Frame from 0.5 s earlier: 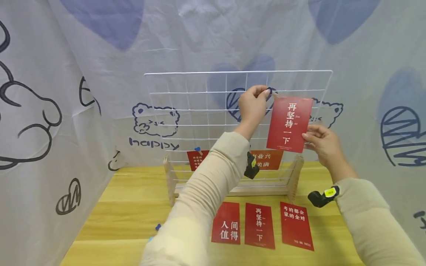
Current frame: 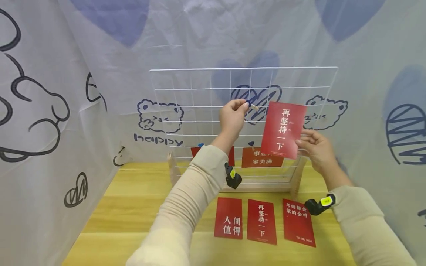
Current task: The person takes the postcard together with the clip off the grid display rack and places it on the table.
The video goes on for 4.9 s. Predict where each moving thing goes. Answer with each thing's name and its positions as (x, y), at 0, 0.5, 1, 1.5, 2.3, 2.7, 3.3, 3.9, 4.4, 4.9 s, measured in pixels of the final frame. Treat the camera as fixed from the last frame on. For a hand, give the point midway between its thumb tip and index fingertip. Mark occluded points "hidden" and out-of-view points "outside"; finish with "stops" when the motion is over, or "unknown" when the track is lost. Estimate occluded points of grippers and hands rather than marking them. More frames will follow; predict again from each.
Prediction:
red postcard with vertical text: (284, 130) (278, 135) (274, 146) (254, 161) (230, 178) (221, 187) (211, 200) (206, 207) (201, 212) (197, 215)
dark blue heart clip: (251, 106) (236, 122) (218, 143) (204, 161) (180, 184) (170, 196) (165, 211) (156, 237) (140, 248) (142, 248)
left hand: (245, 104) (231, 121) (215, 140) (200, 158) (179, 180) (169, 191) (164, 206) (156, 231) (140, 242) (142, 242)
right hand: (292, 136) (286, 142) (283, 151) (264, 164) (241, 179) (232, 188) (221, 198) (216, 203) (210, 206) (206, 208)

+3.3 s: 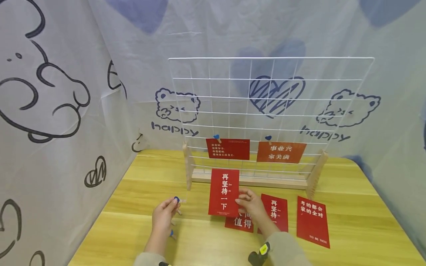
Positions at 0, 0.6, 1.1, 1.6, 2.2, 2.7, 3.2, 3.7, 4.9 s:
red postcard with vertical text: (224, 193) (219, 199) (213, 203) (209, 206) (208, 209) stops
dark blue heart clip: (179, 200) (170, 223) (155, 232) (156, 232) (158, 233) (157, 233) (157, 232) (157, 232) hidden
left hand: (178, 195) (170, 218) (155, 227) (156, 227) (158, 225) (156, 221) (162, 203) (174, 185) (204, 154)
right hand: (234, 191) (229, 196) (222, 198) (219, 200) (218, 201) (218, 201) (221, 195) (227, 182) (245, 162)

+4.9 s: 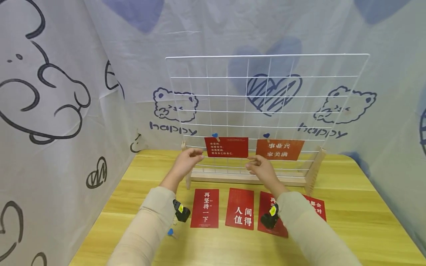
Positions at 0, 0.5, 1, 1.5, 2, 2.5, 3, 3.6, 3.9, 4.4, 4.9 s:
left hand: (203, 153) (209, 140) (214, 134) (216, 133) (216, 134) (215, 134) (215, 135) (216, 133) (215, 134) (215, 132) (209, 137)
right hand: (244, 160) (248, 155) (248, 152) (245, 150) (243, 149) (243, 149) (243, 150) (243, 150) (243, 150) (243, 152) (242, 156)

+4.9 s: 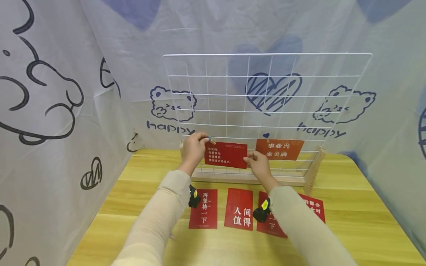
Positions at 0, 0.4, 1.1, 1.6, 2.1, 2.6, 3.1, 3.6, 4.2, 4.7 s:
red postcard with small text lines: (226, 155) (227, 163) (228, 176) (232, 190) (239, 209) (242, 223) (246, 238) (245, 246) (241, 253) (241, 254)
bright blue heart clip: (210, 140) (206, 147) (198, 167) (190, 180) (183, 199) (175, 217) (171, 236) (170, 247) stops
left hand: (207, 137) (203, 144) (194, 163) (187, 176) (182, 193) (174, 210) (171, 228) (169, 238) stops
right hand: (242, 156) (243, 164) (245, 177) (249, 191) (255, 208) (259, 222) (263, 233) (261, 241) (257, 244) (259, 244)

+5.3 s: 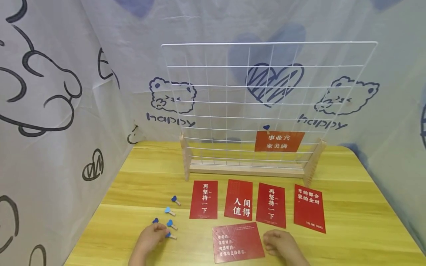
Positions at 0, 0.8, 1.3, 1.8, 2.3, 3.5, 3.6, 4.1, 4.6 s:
left hand: (169, 225) (182, 203) (202, 184) (223, 168) (238, 149) (266, 128) stops
right hand: (260, 231) (264, 208) (271, 188) (278, 171) (288, 159) (297, 141) (296, 141) (296, 139) (296, 138)

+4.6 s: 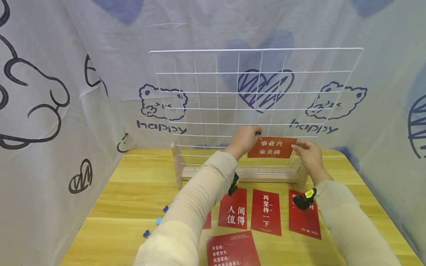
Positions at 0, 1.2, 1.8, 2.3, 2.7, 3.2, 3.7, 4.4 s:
orange postcard: (272, 147) (273, 152) (273, 154) (274, 162) (276, 166) (277, 174) (278, 184) (282, 199)
dark blue heart clip: (258, 134) (259, 137) (259, 137) (251, 137) (243, 144) (234, 155) (222, 170) (203, 196)
left hand: (257, 134) (256, 135) (255, 134) (248, 136) (239, 141) (231, 153) (219, 166) (201, 191)
right hand: (288, 143) (289, 147) (290, 151) (293, 157) (294, 162) (298, 169) (298, 180) (303, 190)

